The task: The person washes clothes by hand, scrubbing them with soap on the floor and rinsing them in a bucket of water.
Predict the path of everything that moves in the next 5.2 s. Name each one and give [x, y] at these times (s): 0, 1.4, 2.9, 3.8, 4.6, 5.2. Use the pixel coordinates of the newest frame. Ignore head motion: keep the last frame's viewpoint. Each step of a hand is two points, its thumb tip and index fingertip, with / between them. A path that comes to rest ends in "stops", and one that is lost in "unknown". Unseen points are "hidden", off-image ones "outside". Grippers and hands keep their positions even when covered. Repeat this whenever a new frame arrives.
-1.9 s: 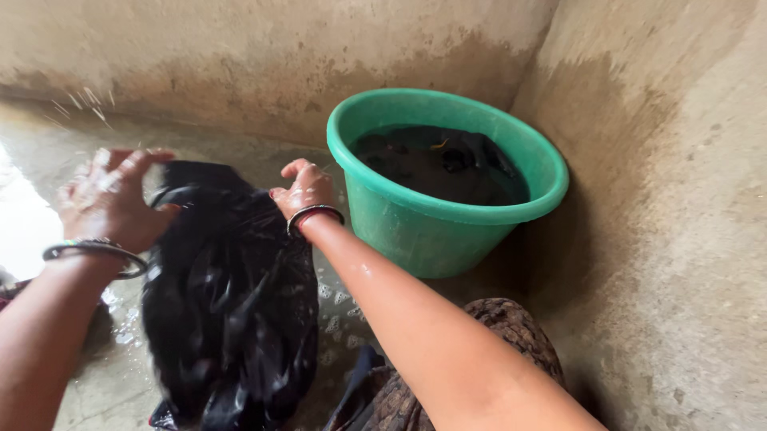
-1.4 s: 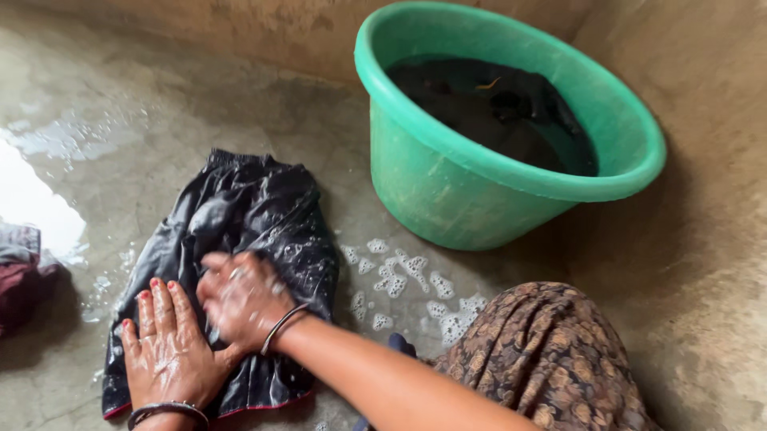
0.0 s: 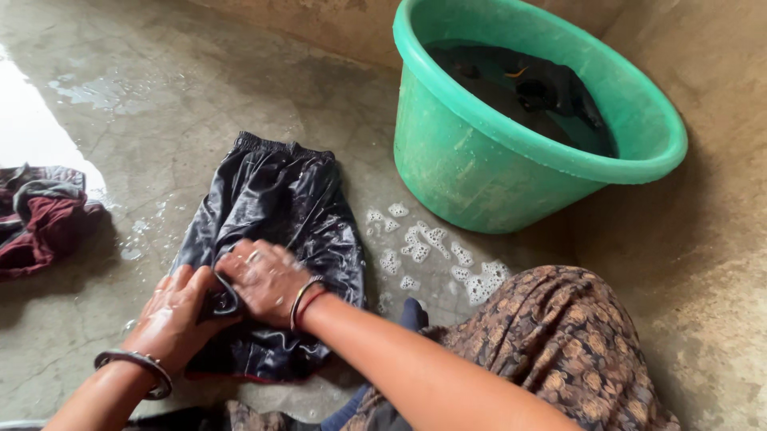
black shorts with red trim: [273, 257] [287, 249] [281, 249] [287, 250] [282, 248] [287, 322]
left hand: [237, 315]/[216, 282] [272, 305]/[205, 227] [278, 299]/[202, 220] [267, 314]/[203, 250] [273, 313]/[205, 228] [192, 216]/[227, 229]
right hand: [243, 280]/[230, 269] [242, 224]/[233, 205] [231, 202]/[219, 199] [185, 229]/[196, 223] [283, 166]/[303, 164] [203, 235]/[210, 231]

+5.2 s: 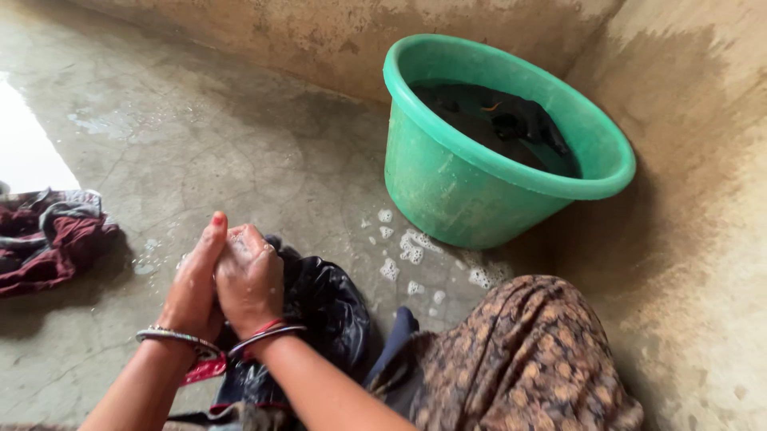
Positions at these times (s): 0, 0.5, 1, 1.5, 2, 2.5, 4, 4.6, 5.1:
black shorts with red trim: [294, 317] [207, 296] [137, 295] [185, 250] [201, 236] [145, 310] [222, 259] [170, 319] [170, 319]
red soap bar: hidden hidden hidden hidden hidden hidden hidden [123, 286] [12, 220]
left hand: [213, 227]/[241, 239] [203, 226]/[180, 207] [90, 216]/[132, 235] [238, 240]/[233, 227] [249, 248]/[245, 236] [233, 256]/[201, 221] [247, 288]/[257, 258] [119, 202]/[161, 206] outside
right hand: [224, 243]/[228, 240] [253, 234]/[202, 232] [239, 243]/[204, 242] [280, 243]/[238, 230] [283, 244]/[255, 241] [257, 240]/[242, 258] [296, 242]/[262, 239] [167, 207]/[142, 224] [63, 157]/[7, 205]

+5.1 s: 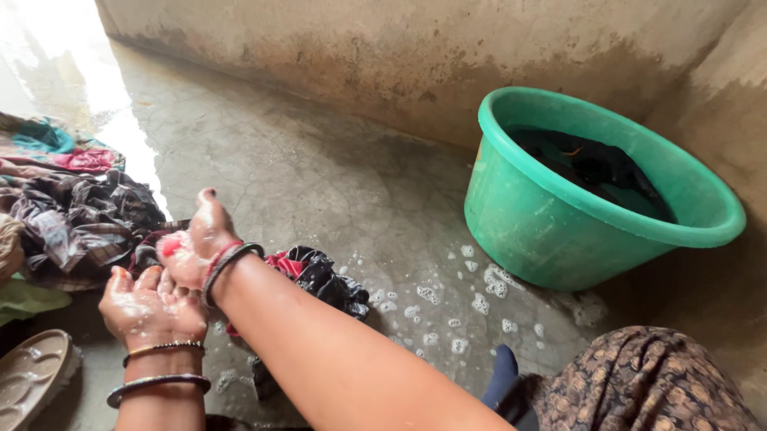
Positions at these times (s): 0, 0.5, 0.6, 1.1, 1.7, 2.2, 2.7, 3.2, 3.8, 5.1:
black shorts with red trim: [306, 287] [309, 309] [307, 306] [359, 320] [363, 346] [366, 349] [358, 330] [362, 329] [366, 313] [351, 313]
red soap bar: [170, 247] [208, 250] [208, 250] hidden hidden hidden hidden hidden hidden hidden
left hand: [112, 271]/[147, 252] [304, 272]/[291, 262] [323, 278]/[303, 264] [346, 264]/[344, 273] [348, 292]/[337, 291] [344, 283]/[327, 291] [356, 284]/[340, 305] [352, 282]/[336, 286] [361, 286]/[341, 283] [360, 276]/[340, 277]
right hand: [206, 195]/[159, 234] [312, 260]/[326, 242] [330, 280]/[334, 268] [379, 250]/[373, 268] [391, 268]/[391, 283] [389, 274]/[396, 285] [375, 285]/[388, 290] [386, 280]/[393, 289] [397, 274]/[409, 268] [378, 262]/[380, 275]

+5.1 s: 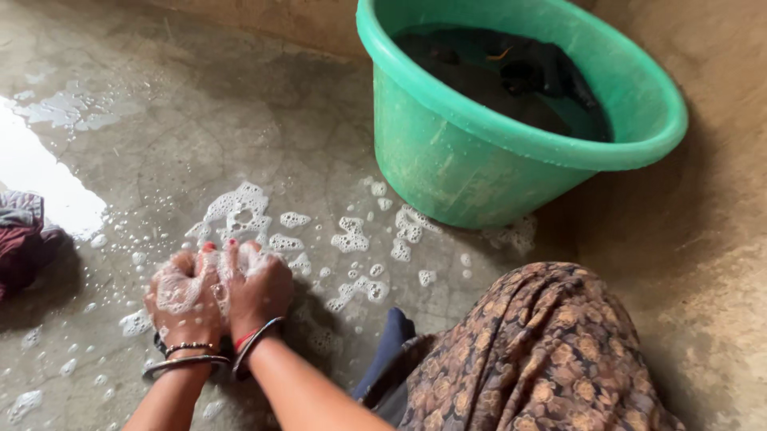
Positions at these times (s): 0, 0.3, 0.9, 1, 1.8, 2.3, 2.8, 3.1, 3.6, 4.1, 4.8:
black shorts with red trim: [218, 299] [215, 280] [235, 291] [231, 302] [196, 270] [205, 264] [213, 265] [229, 281] [229, 295] [217, 303] outside
left hand: [219, 253]/[196, 256] [205, 248]/[199, 241] [226, 251]/[220, 251] [212, 267]/[197, 269] [192, 263]/[180, 245] [193, 242]/[199, 255] [199, 239]/[203, 247] [218, 261]/[204, 255] [219, 265]/[200, 260] [215, 275]/[205, 267] [147, 271]/[136, 231]
right hand: [229, 236]/[244, 251] [215, 232]/[220, 250] [245, 230]/[245, 236] [241, 243]/[260, 243] [214, 242]/[225, 248] [228, 231]/[227, 249] [230, 226]/[223, 249] [235, 238]/[254, 256] [233, 255]/[255, 256] [227, 272]/[244, 271] outside

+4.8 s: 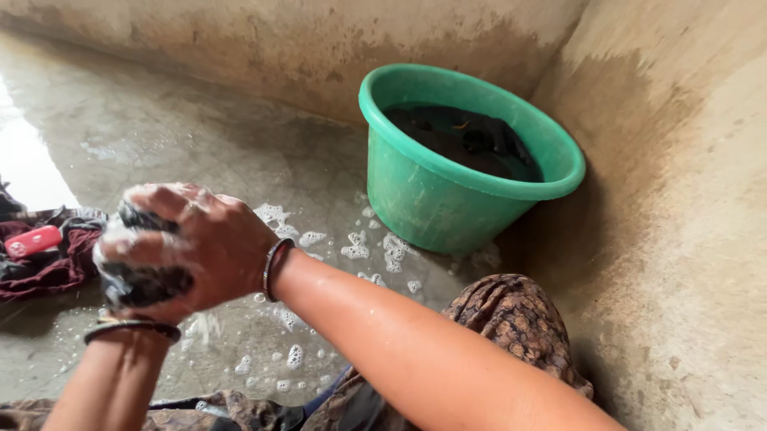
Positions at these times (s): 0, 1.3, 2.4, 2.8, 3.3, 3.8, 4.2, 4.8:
black shorts with red trim: [146, 257] [80, 234] outside stops
small black garment: hidden hidden hidden hidden hidden hidden [429, 102] [411, 78]
left hand: [217, 234]/[206, 212] [82, 227]/[74, 228] [3, 221]/[21, 191] [251, 134]/[253, 132] [424, 151]/[417, 128] [392, 180]/[380, 164] [415, 102]/[409, 83] [401, 176]/[395, 174]
right hand: [133, 313]/[104, 248] [56, 197]/[88, 208] [63, 230]/[51, 232] [263, 133]/[258, 135] [441, 167]/[441, 133] [405, 195]/[403, 184] [452, 96]/[450, 110] [406, 183]/[409, 187]

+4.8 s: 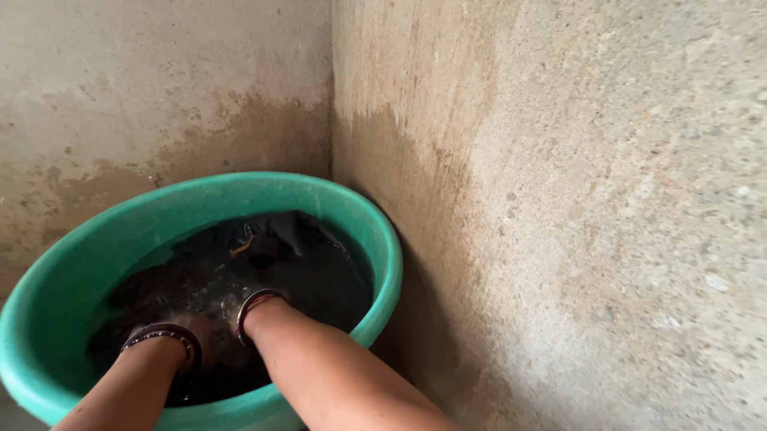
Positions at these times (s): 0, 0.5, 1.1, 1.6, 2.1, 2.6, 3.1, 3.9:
small black garment: [125, 236] [73, 225] outside outside outside outside outside outside
left hand: [210, 342]/[209, 335] outside/[13, 170] outside outside outside outside outside outside
right hand: [231, 337]/[243, 333] [109, 269]/[168, 208] outside outside outside outside outside outside

